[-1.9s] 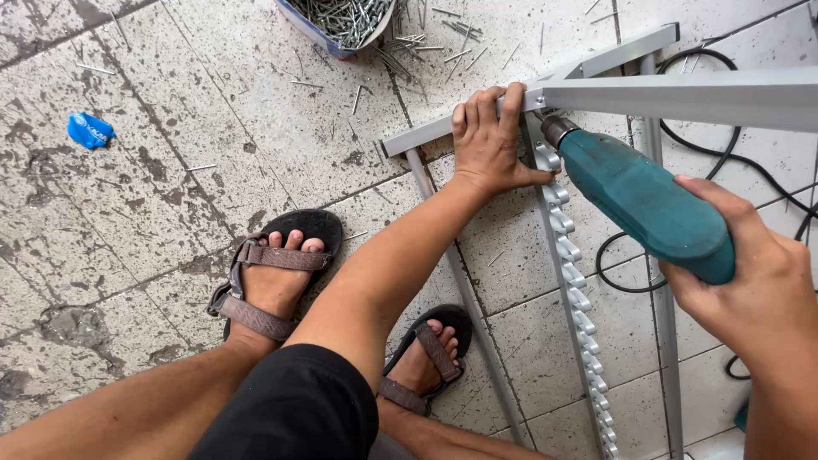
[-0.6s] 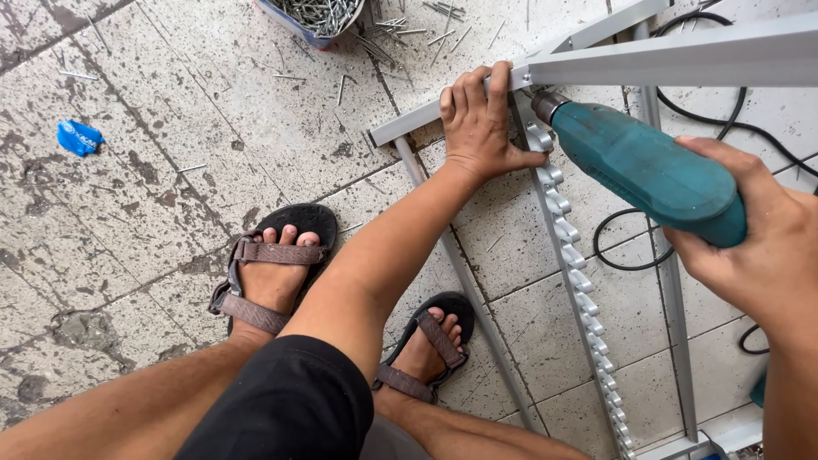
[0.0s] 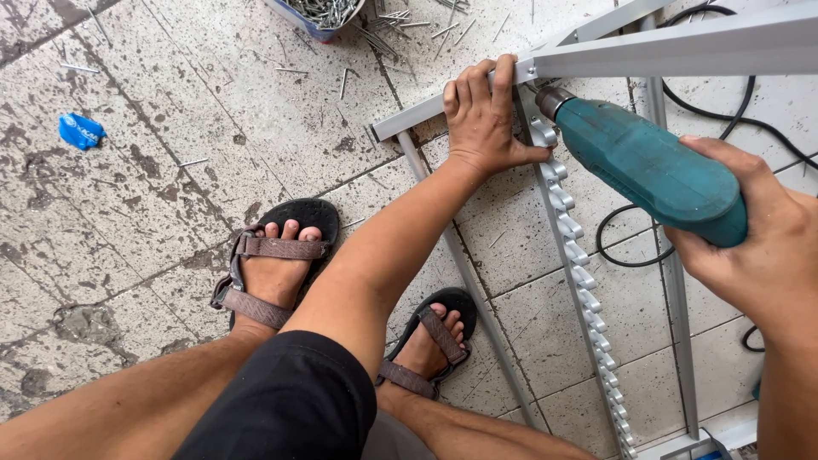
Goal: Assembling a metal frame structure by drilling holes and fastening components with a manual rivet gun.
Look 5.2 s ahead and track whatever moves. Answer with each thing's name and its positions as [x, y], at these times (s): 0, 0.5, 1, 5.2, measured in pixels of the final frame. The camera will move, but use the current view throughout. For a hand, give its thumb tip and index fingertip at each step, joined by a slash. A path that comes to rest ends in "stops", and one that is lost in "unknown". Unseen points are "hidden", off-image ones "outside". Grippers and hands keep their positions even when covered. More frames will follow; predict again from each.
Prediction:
teal corded drill: [652, 170] [634, 160] [646, 171] hidden
right hand: [673, 218]/[695, 145] [660, 216]/[680, 137] [666, 225]/[699, 151] unknown

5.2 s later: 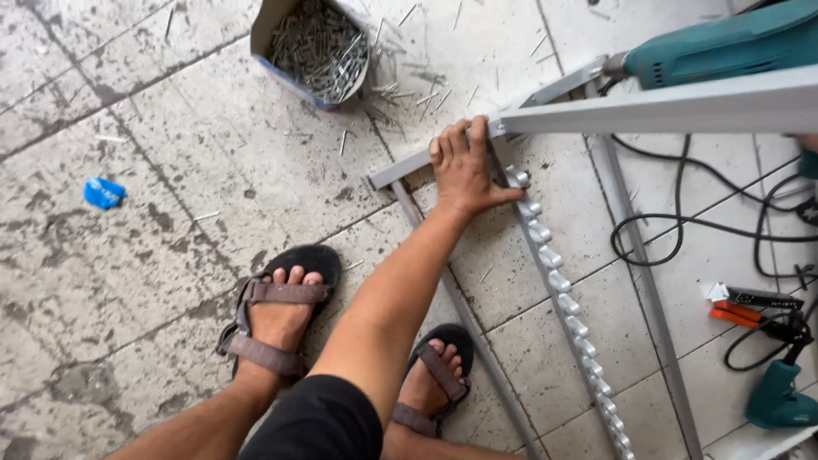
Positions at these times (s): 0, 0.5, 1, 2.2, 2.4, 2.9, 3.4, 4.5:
teal corded drill: hidden hidden [382, 225] [387, 194] [380, 191] [628, 242] [813, 279] [705, 238]
left hand: [527, 194]/[485, 118] [525, 189]/[493, 110] [537, 174]/[494, 114] [536, 157]/[512, 111] [531, 152]/[505, 112] [534, 163]/[504, 115] [534, 199]/[491, 111] [329, 72]/[314, 51]

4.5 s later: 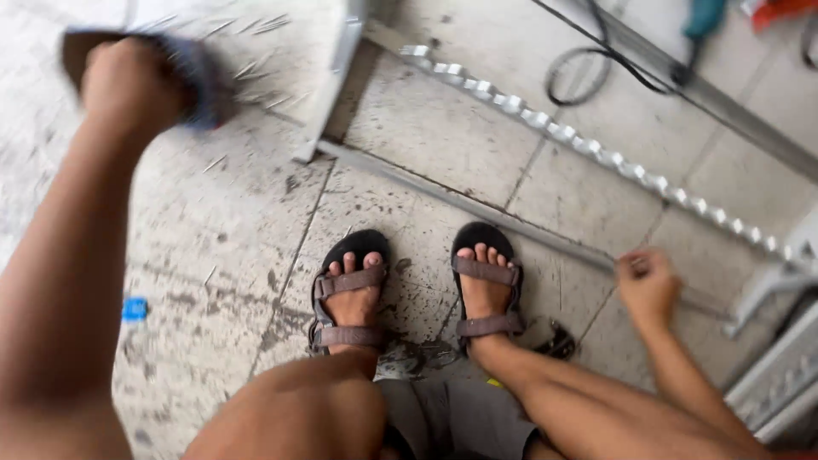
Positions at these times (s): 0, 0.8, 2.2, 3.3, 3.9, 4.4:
black rivet gun with yellow grips: [553, 342] [612, 317] [592, 169] [556, 173] [479, 74] [476, 81]
silver blind rivet: hidden [202, 90] [374, 170] [358, 156] hidden hidden
left hand: [185, 93]/[162, 86] [187, 99]/[183, 91] [360, 165]/[350, 158] [360, 152]/[355, 140] [363, 66]/[323, 22] [360, 35]/[384, 57]
right hand: [627, 260]/[628, 259] [593, 344]/[607, 319] [516, 214]/[545, 238] [447, 235]/[467, 179] [371, 74]/[410, 45] [367, 74]/[392, 60]

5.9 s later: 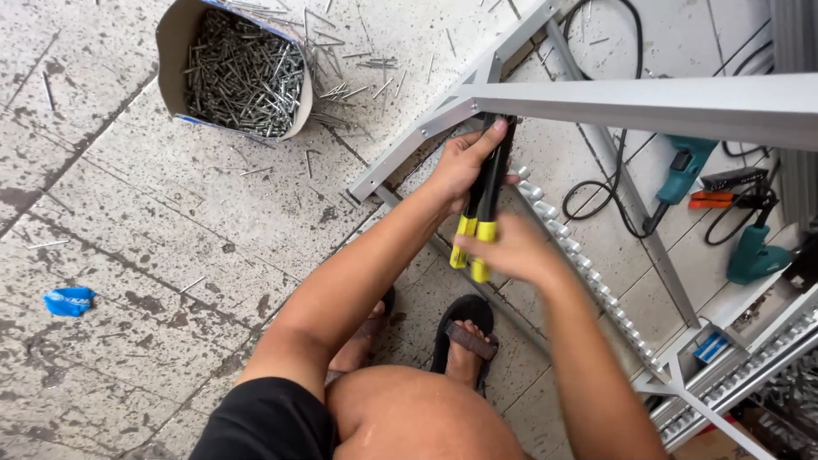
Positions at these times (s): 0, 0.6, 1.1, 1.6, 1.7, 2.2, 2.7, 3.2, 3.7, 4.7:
black rivet gun with yellow grips: [486, 185] [485, 188] [485, 182] [513, 200] [522, 227] [511, 327] [481, 341] [504, 322] [512, 316] [523, 292]
left hand: [508, 122]/[511, 150] [505, 121]/[507, 151] [502, 120]/[505, 148] [551, 193]/[530, 188] [557, 258]/[534, 222] [525, 367]/[514, 323] [229, 61]/[249, 58] [267, 66]/[249, 80] [339, 148]/[331, 162] [451, 253]/[447, 256]
right hand: [472, 230]/[476, 231] [461, 238]/[471, 238] [447, 237]/[455, 239] [486, 284]/[492, 285] [544, 330]/[538, 325] [514, 349]/[502, 330] [483, 361]/[475, 345] [505, 346]/[497, 347] [512, 334]/[520, 351] [521, 309]/[527, 338]

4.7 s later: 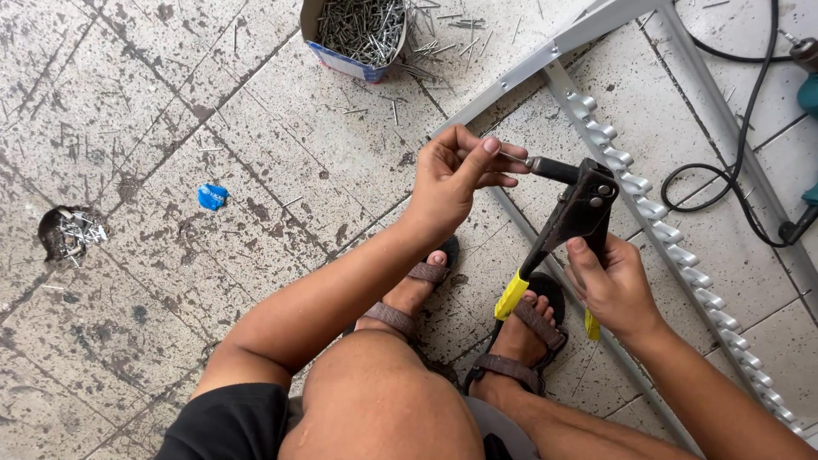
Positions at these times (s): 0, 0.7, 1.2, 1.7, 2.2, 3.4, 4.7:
black rivet gun with yellow grips: [578, 224] [563, 135] [479, 144] [457, 140] [461, 181] [465, 193] [467, 172]
silver blind rivet: [513, 157] [471, 108] hidden hidden hidden hidden hidden
left hand: [494, 140]/[492, 152] [447, 131]/[430, 122] [472, 158]/[432, 132] [462, 172]/[422, 133] [446, 110]/[485, 139] [449, 132]/[474, 158] [461, 112]/[482, 144]
right hand: [574, 241]/[578, 275] [544, 176]/[572, 146] [476, 173]/[496, 151] [460, 178]/[480, 158] [435, 210]/[471, 172] [454, 247]/[474, 243] [455, 225]/[468, 232]

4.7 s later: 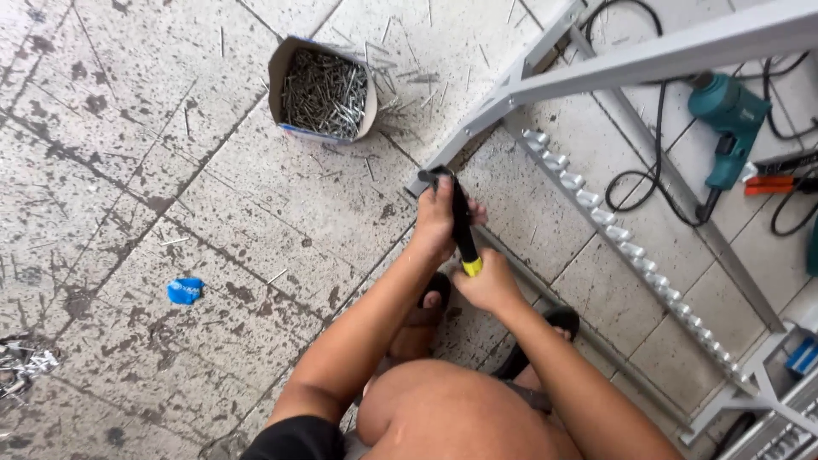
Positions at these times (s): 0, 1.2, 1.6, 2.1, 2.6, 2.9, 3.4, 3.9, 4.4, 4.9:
black rivet gun with yellow grips: [458, 220] [531, 283] [541, 281] [530, 281] [527, 283] [530, 285] [638, 201] [631, 2] [620, 3] [603, 16]
silver blind rivet: hidden hidden hidden [468, 222] [474, 240] [484, 245] [573, 181] hidden hidden hidden
left hand: [446, 169]/[467, 192] [352, 105]/[339, 94] [340, 95]/[340, 92] [465, 225]/[479, 224] [469, 237]/[487, 238] [487, 238]/[500, 240] [602, 226]/[587, 181] [524, 231]/[509, 198] [597, 214]/[576, 199] outside/[618, 7]
right hand: [454, 269]/[467, 273] [527, 293]/[524, 304] [539, 291]/[530, 296] [530, 285]/[526, 296] [523, 289]/[522, 297] [527, 290]/[524, 298] [627, 226]/[634, 193] [630, 35]/[650, 9] [624, 58]/[636, 4] [604, 63]/[618, 30]

